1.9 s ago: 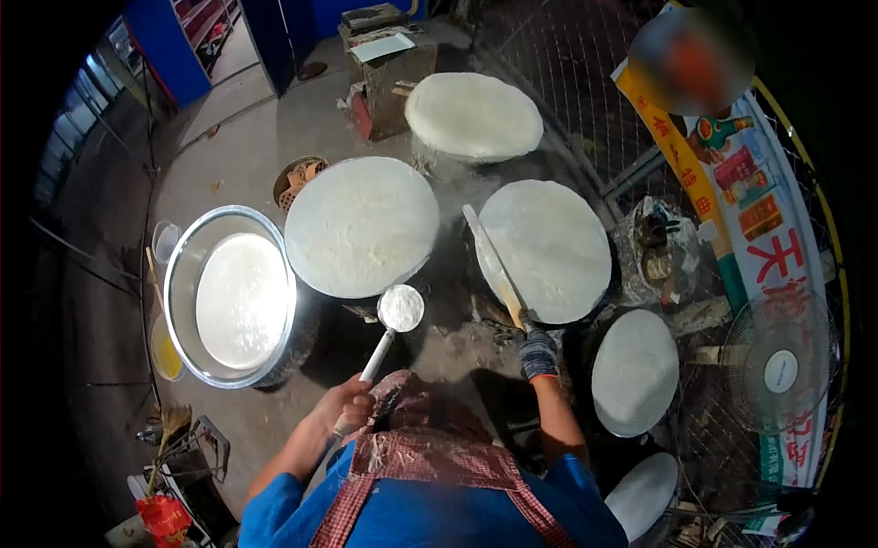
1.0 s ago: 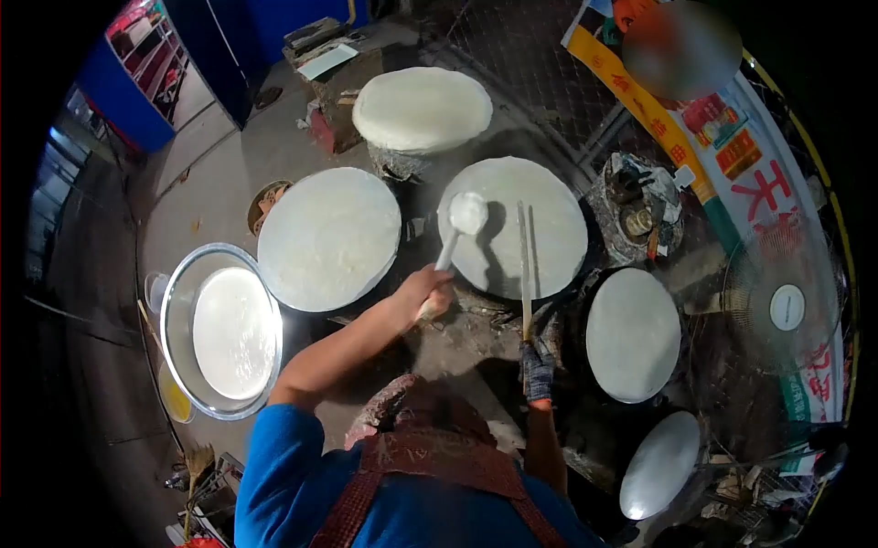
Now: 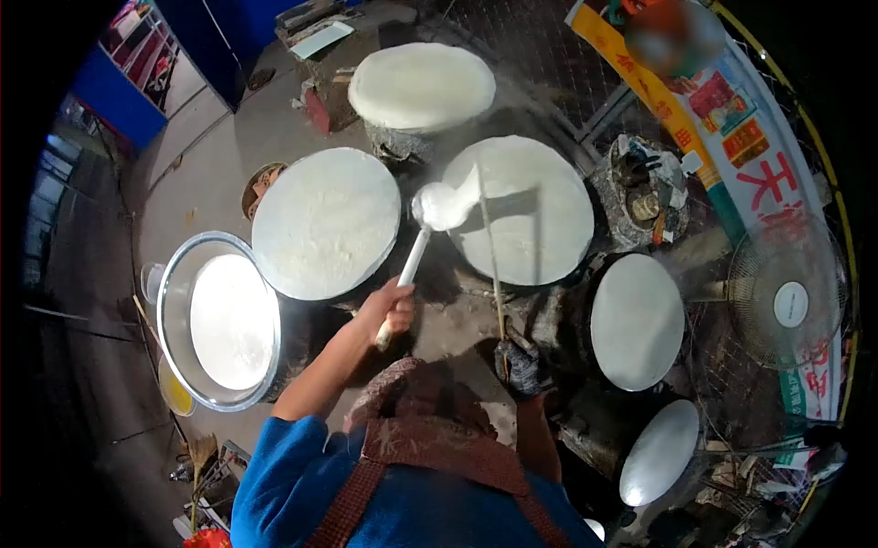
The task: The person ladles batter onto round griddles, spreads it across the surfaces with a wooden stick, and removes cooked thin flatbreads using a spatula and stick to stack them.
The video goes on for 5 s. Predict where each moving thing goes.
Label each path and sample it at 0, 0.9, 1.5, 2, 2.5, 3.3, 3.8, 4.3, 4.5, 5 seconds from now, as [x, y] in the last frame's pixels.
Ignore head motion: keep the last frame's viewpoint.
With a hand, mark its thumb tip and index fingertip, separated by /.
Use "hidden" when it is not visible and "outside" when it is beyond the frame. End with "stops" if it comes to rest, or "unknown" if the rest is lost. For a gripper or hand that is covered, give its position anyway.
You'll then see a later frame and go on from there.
metal ladle with white handle: [416, 255] [364, 336] [430, 257] [408, 275] [350, 290] [367, 320] [371, 322] [372, 323] [373, 324] [379, 315]
long flat wooden spreading stick: [492, 260] [527, 258] [496, 262] [441, 278] [479, 264] [577, 246] [574, 248] [567, 250] [581, 252] [586, 277]
left hand: [409, 286]/[410, 287] [350, 370]/[349, 369] [448, 279]/[440, 278] [411, 300]/[409, 309] [337, 354]/[343, 324] [348, 357]/[353, 347] [353, 359]/[360, 349] [354, 361]/[361, 349] [353, 365]/[359, 352] [355, 385]/[361, 350]
right hand: [516, 341]/[508, 335] [530, 323]/[535, 317] [507, 339]/[515, 333] [492, 344]/[485, 340] [509, 331]/[521, 319] [570, 300]/[569, 292] [567, 300]/[576, 296] [559, 307]/[574, 300] [571, 299]/[582, 292] [565, 336]/[582, 323]

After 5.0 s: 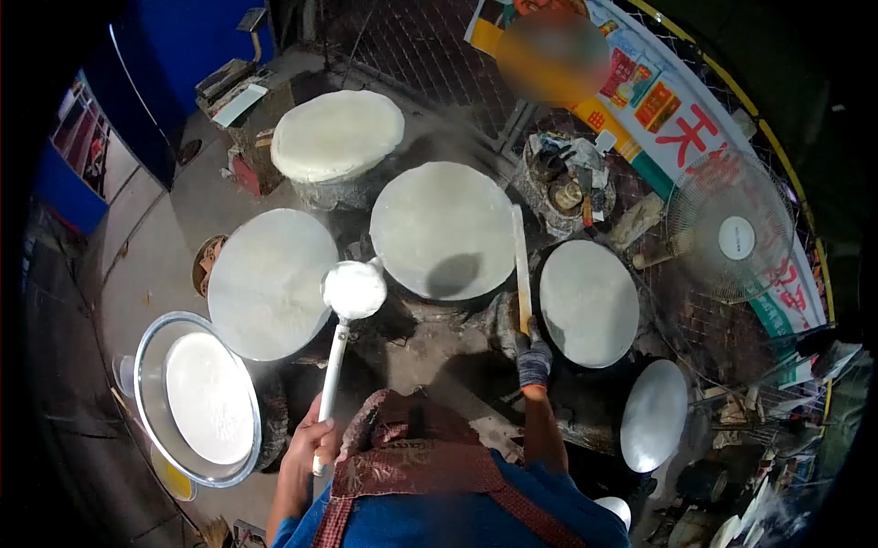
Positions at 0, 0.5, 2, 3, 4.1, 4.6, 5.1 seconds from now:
metal ladle with white handle: [338, 353] [356, 373] [344, 382] [312, 431] [233, 491] [233, 494] [232, 478]
long flat wooden spreading stick: [523, 274] [511, 262] [427, 259] [419, 274] [297, 274] [137, 334] [314, 335]
left hand: [333, 422]/[330, 389] [343, 413]/[345, 399] [341, 414]/[340, 411] [324, 458]/[326, 463] [246, 514]/[246, 499] [249, 521]/[247, 506] [246, 503]/[245, 488]
right hand: [518, 333]/[532, 317] [515, 312]/[518, 305] [455, 310]/[456, 297] [447, 345]/[448, 338] [328, 335]/[334, 331] [194, 381]/[190, 376] [360, 371]/[361, 363]

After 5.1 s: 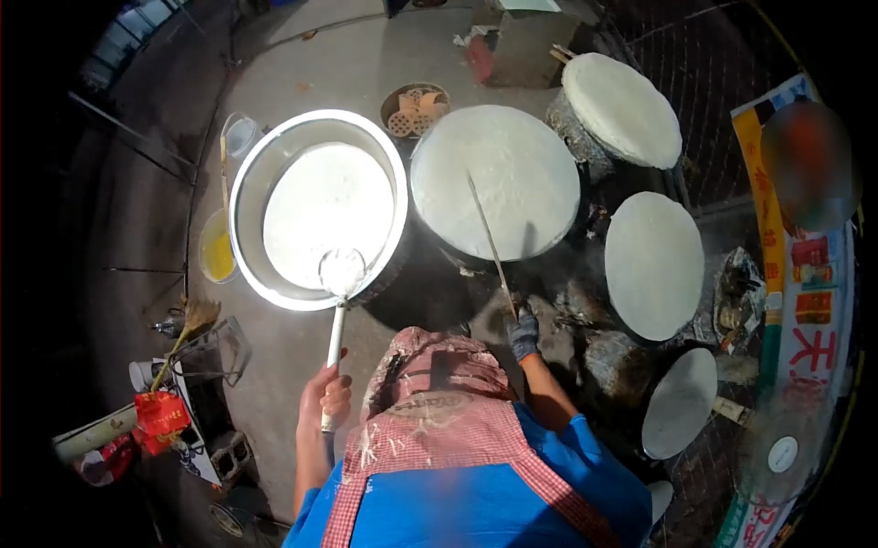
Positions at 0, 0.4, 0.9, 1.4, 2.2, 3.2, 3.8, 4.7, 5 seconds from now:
metal ladle with white handle: [336, 333] [340, 337] [327, 330] [288, 274] [253, 253] [203, 213] [299, 228] [651, 535] [654, 540]
long flat wooden spreading stick: [494, 251] [480, 199] [415, 250] [345, 259] [314, 271] [311, 236] [383, 272] [561, 533] outside
left hand: [332, 368]/[342, 351] [336, 373]/[350, 355] [322, 358]/[336, 350] [289, 296]/[289, 294] [251, 264]/[255, 268] [195, 237]/[198, 240] [269, 267]/[288, 253] [644, 533]/[641, 535] [646, 538]/[646, 536]
right hand: [509, 313]/[513, 307] [480, 287]/[483, 284] [453, 316]/[460, 306] [387, 283]/[399, 272] [336, 319]/[356, 319] [335, 315]/[359, 312] [387, 363]/[403, 358] outside outside

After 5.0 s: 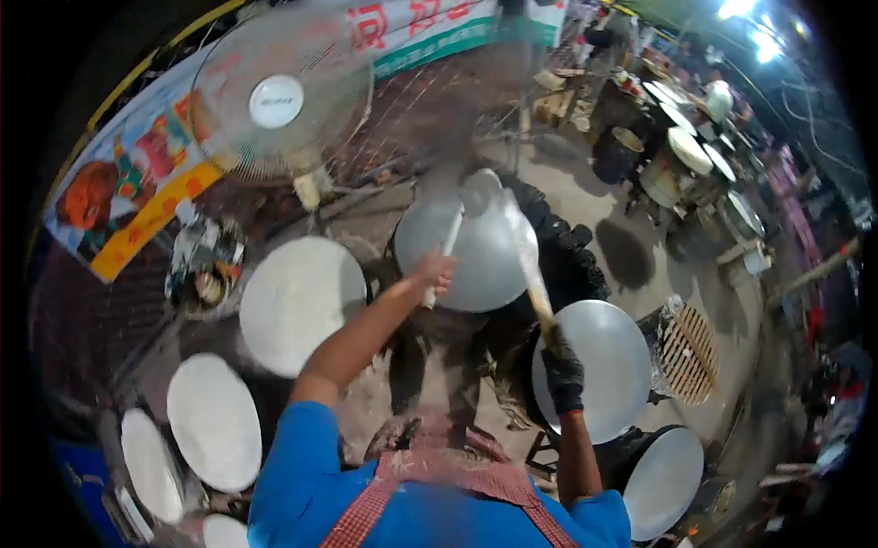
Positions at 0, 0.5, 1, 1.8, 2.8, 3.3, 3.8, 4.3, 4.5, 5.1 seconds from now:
metal ladle with white handle: [451, 238] [453, 206] [387, 254] [381, 281] [351, 311] [342, 323] [335, 331] [328, 347] [317, 353] [290, 362]
long flat wooden spreading stick: [530, 270] [506, 233] [514, 243] [469, 242] [495, 205] [461, 237] [453, 246] [447, 252] [519, 312] [477, 321]
left hand: [452, 259]/[451, 256] [431, 231]/[440, 207] [370, 294]/[373, 263] [373, 329]/[368, 298] [369, 351]/[350, 329] [360, 362]/[339, 345] [358, 370]/[338, 352] [354, 389]/[336, 373] [333, 389]/[316, 371] [299, 413]/[288, 385]
right hand: [545, 353]/[551, 334] [509, 298]/[516, 288] [509, 284]/[515, 276] [492, 290]/[492, 282] [521, 240]/[518, 237] [512, 264]/[507, 259] [516, 263]/[511, 260] [517, 248]/[511, 251] [585, 319]/[582, 313] [471, 369]/[477, 363]

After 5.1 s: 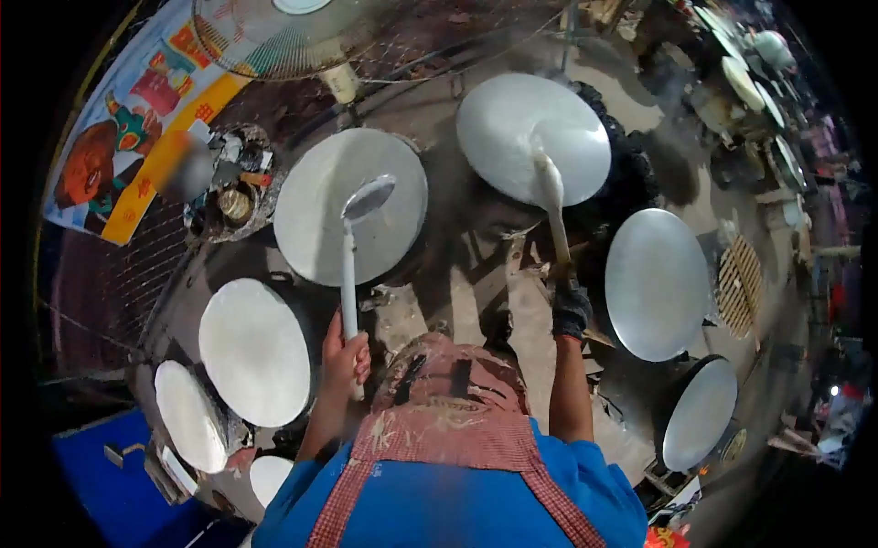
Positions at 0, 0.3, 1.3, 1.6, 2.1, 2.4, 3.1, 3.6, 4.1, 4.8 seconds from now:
metal ladle with white handle: [348, 274] [340, 278] [417, 250] [418, 245] [393, 249] [401, 240] [489, 148] [466, 214] [405, 324] outside
long flat wooden spreading stick: [556, 219] [553, 216] [565, 177] [603, 137] [593, 169] [605, 156] [612, 173] [528, 186] [616, 220] [360, 468]
left hand: [363, 336]/[346, 302] [357, 345]/[343, 311] [420, 301]/[414, 280] [424, 295]/[418, 270] [398, 293]/[397, 274] [397, 276]/[405, 273] [503, 177]/[491, 173] [462, 238]/[474, 233] [414, 339]/[412, 368] outside
right hand: [548, 273]/[554, 266] [543, 253]/[547, 249] [570, 239]/[578, 228] [603, 169]/[603, 179] [580, 229]/[580, 225] [596, 208]/[596, 206] [607, 236]/[611, 228] [572, 274]/[584, 270] [554, 263]/[563, 251] [417, 440]/[405, 430]

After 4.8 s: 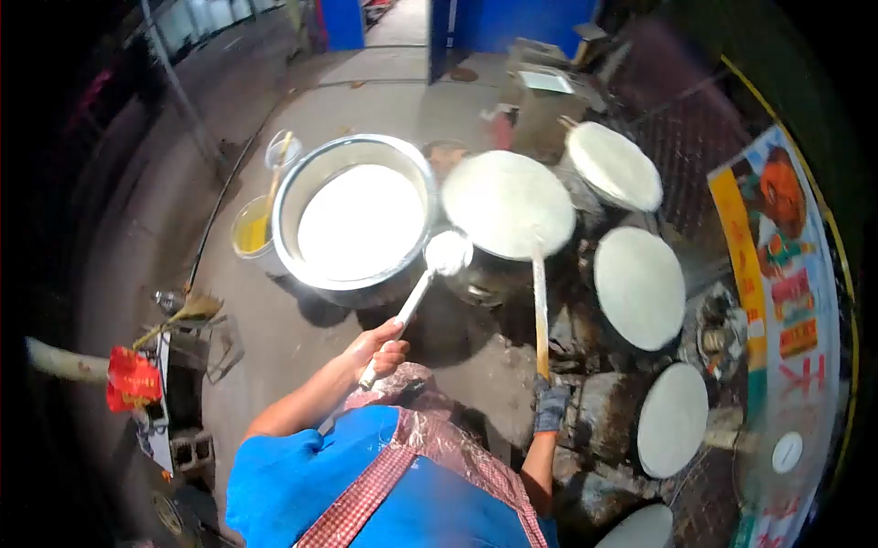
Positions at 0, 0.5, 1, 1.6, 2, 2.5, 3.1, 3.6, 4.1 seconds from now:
metal ladle with white handle: [413, 301] [323, 254] [285, 174] [255, 109] [310, 142] [451, 289] outside outside outside
long flat wooden spreading stick: [540, 312] [354, 239] [341, 211] [345, 148] [368, 192] [455, 351] outside outside outside
left hand: [397, 325]/[412, 316] [322, 261]/[321, 267] [280, 180]/[282, 186] [241, 133]/[252, 130] [288, 161]/[293, 163] [429, 272]/[411, 284] outside outside outside
right hand: [537, 384]/[548, 380] [379, 248]/[394, 248] [350, 253]/[366, 256] [349, 203]/[364, 202] [358, 254]/[369, 261] [405, 401]/[415, 409] outside outside outside

